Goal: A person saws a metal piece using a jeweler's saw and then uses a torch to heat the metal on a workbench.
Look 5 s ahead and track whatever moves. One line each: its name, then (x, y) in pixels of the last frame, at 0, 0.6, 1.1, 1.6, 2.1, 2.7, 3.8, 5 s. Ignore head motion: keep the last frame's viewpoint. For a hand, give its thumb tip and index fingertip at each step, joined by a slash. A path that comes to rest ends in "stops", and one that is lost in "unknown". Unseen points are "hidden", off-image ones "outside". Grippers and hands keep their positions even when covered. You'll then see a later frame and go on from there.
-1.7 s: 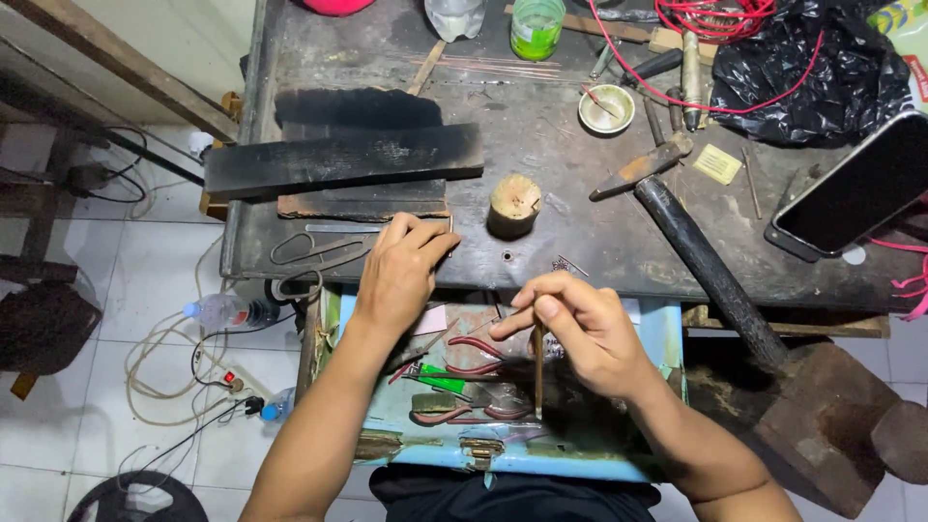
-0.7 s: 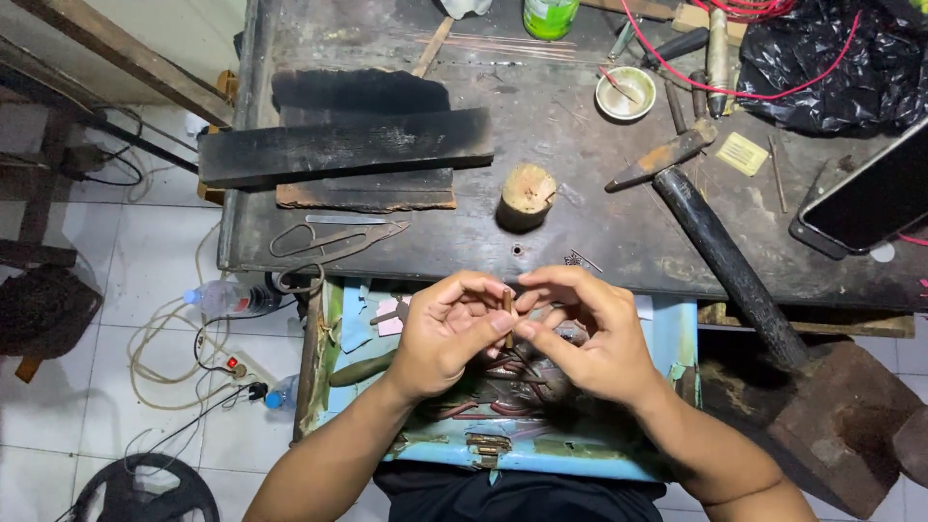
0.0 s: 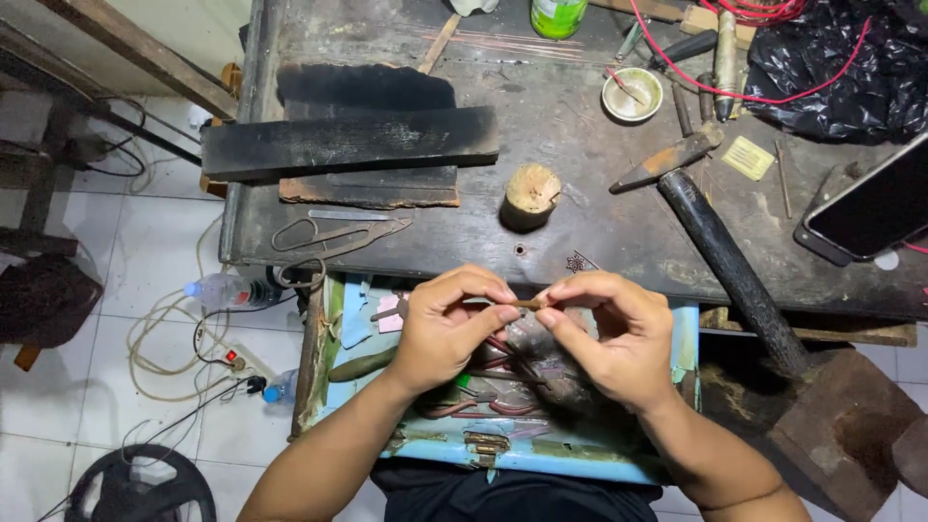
short copper rod: (522, 303) (531, 318) (531, 324) (533, 319) (532, 318) (508, 313) (510, 315) (520, 267)
left hand: (518, 309)/(509, 301) (535, 345)/(526, 312) (537, 358)/(523, 316) (532, 349)/(527, 311) (528, 337)/(527, 317) (510, 326)/(504, 307) (513, 321)/(511, 308) (498, 277)/(498, 275)
right hand: (538, 312)/(554, 297) (534, 321)/(552, 290) (536, 315)/(555, 271) (537, 313)/(556, 271) (537, 323)/(553, 282) (529, 313)/(530, 304) (516, 328)/(508, 318) (537, 279)/(535, 259)

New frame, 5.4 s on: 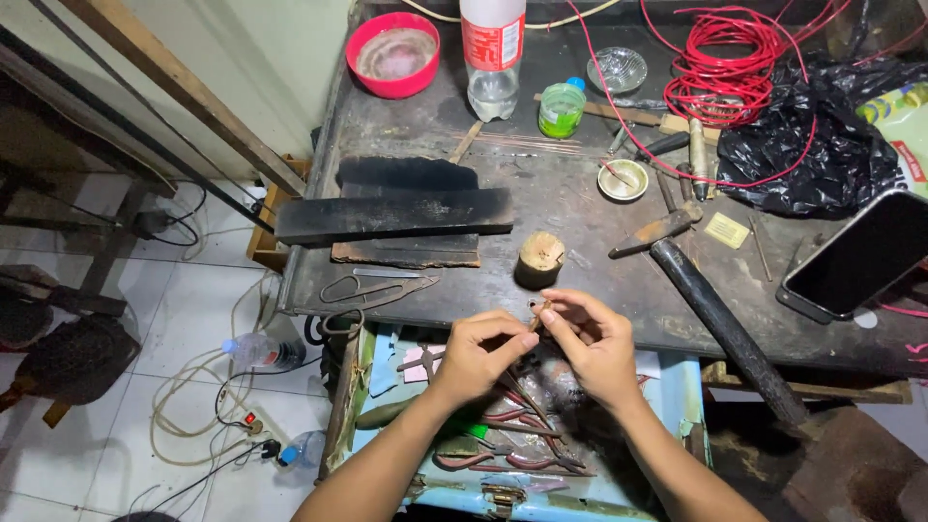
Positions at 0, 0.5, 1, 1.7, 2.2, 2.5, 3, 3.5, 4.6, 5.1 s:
short copper rod: (535, 320) (495, 282) (509, 286) (505, 295) stops
small thin copper piece: (587, 310) (587, 310) (592, 313) (576, 309) (563, 307) (550, 322) (532, 326) (520, 312) (527, 324) (452, 214)
long brown metal rod: (529, 403) (529, 403) (529, 403) (529, 403) (529, 403) (529, 403) (529, 403) (529, 403) (529, 403) (503, 380)
left hand: (534, 338)/(533, 342) (493, 296)/(491, 302) (513, 300)/(503, 306) (512, 307)/(498, 295) (510, 313)/(510, 297) (527, 331)/(524, 313) (522, 329)/(525, 325) (508, 317)/(513, 311) (514, 320)/(516, 319) (434, 216)/(432, 222)
right hand: (544, 315)/(545, 293) (652, 271)/(660, 250) (608, 317)/(603, 300) (587, 306)/(573, 295) (562, 312)/(568, 288) (560, 310)/(565, 296) (537, 324)/(544, 319) (535, 315)/(541, 297) (536, 324)/(535, 321) (511, 370)/(523, 395)

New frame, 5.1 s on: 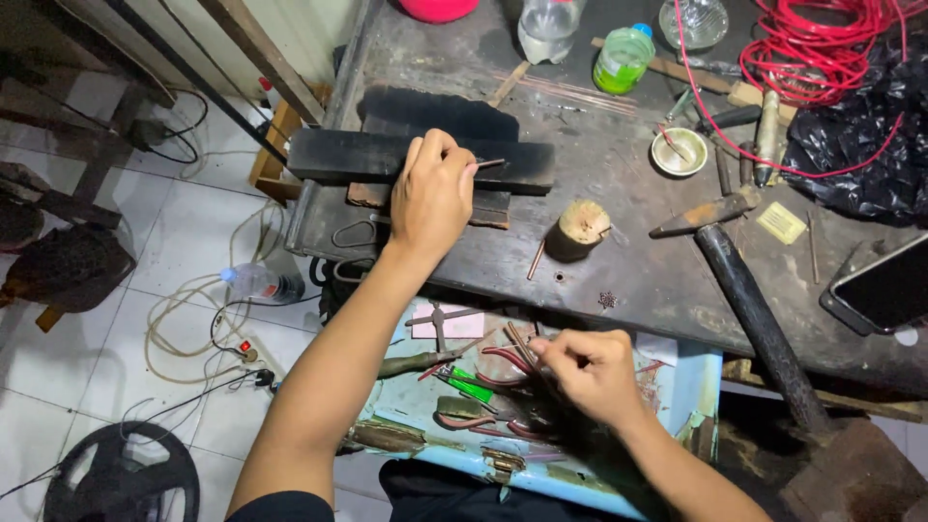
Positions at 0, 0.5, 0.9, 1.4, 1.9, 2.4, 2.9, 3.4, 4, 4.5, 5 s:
long brown metal rod: (522, 348) (547, 351) stops
left hand: (471, 164)/(469, 170) (425, 191)/(425, 175) (377, 284)/(369, 275) (64, 384)/(51, 403) (37, 324)/(18, 338) (91, 407)/(67, 428) (108, 435)/(78, 467) (85, 503)/outside (138, 424)/(99, 429) (23, 485)/outside (281, 170)/(294, 178)
right hand: (538, 341)/(548, 369) (455, 499)/(458, 433) (456, 489)/(442, 459) (485, 440)/(488, 414) (450, 447)/(463, 429) (440, 443)/(455, 418) (432, 447)/(445, 426) (454, 441)/(470, 423) (496, 463)/(492, 410) (500, 459)/(489, 412) (506, 460)/(492, 411)

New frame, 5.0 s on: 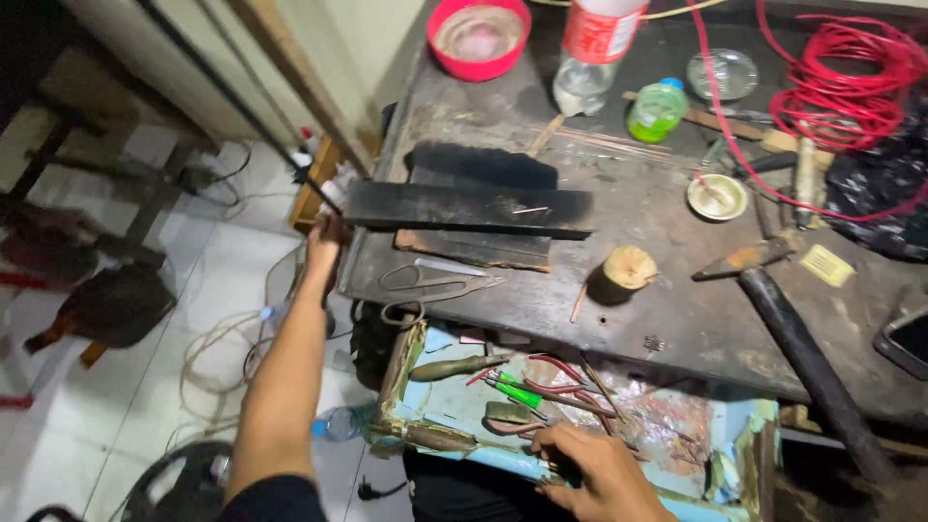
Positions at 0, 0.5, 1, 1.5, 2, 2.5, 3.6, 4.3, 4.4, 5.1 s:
green lighter: (515, 390) (515, 390) (515, 390) (515, 390) (515, 390) (522, 381) (502, 446) (507, 360) (516, 353) (538, 300)
gas torch with bent nozzle: hidden hidden (295, 281) (313, 320) (377, 339) (611, 412) (621, 359) (600, 360) (600, 359) (578, 351)
light blue tool drawer: (573, 413) (580, 396) (581, 414) stops
left hand: (332, 216)/(342, 223) (299, 212)/(295, 201) (291, 302)/(307, 291) (316, 343)/(321, 364) (307, 292)/(274, 280) (490, 407)/(519, 382) (531, 500)/(521, 489) (511, 385)/(514, 364) (522, 369)/(522, 358) (534, 282)/(549, 288)
right hand: (554, 499)/(538, 446) (559, 462)/(558, 422) (525, 469)/(531, 430) (322, 349)/(317, 335) (370, 383)/(366, 404) (574, 453)/(556, 457) (591, 409)/(570, 413) (579, 439)/(569, 385) (576, 445)/(568, 384) (563, 442)/(583, 382)

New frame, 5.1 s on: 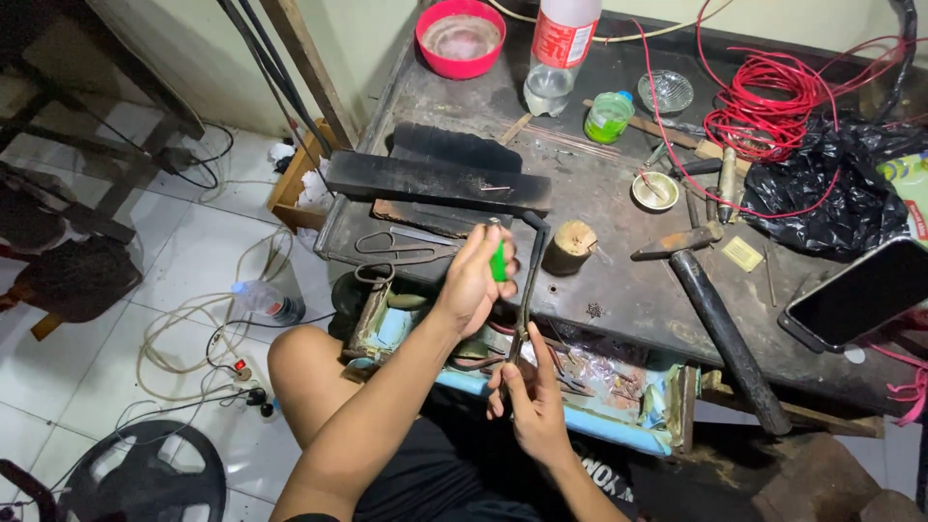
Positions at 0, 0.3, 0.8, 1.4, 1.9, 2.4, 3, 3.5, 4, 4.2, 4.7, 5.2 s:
green lighter: (497, 258) (500, 249) (473, 327) (458, 327) stops
gas torch with bent nozzle: (526, 297) (514, 297) (506, 282) (452, 263) (448, 260) (443, 255) stops
left hand: (493, 230)/(505, 237) (490, 221)/(505, 258) (484, 317)/(479, 308) (442, 314)/(434, 285) (439, 309)/(427, 280) (435, 307)/(427, 284) (434, 306)/(426, 283) (437, 304)/(430, 281) (433, 302)/(425, 279) stops
right hand: (507, 374)/(528, 324) (500, 373)/(517, 322) (490, 361)/(508, 308) (551, 343)/(542, 320) (619, 306)/(621, 302) (615, 306)/(616, 302) (654, 307)/(603, 320) (653, 307)/(603, 321) (652, 306)/(602, 321) (649, 306)/(601, 321) stops

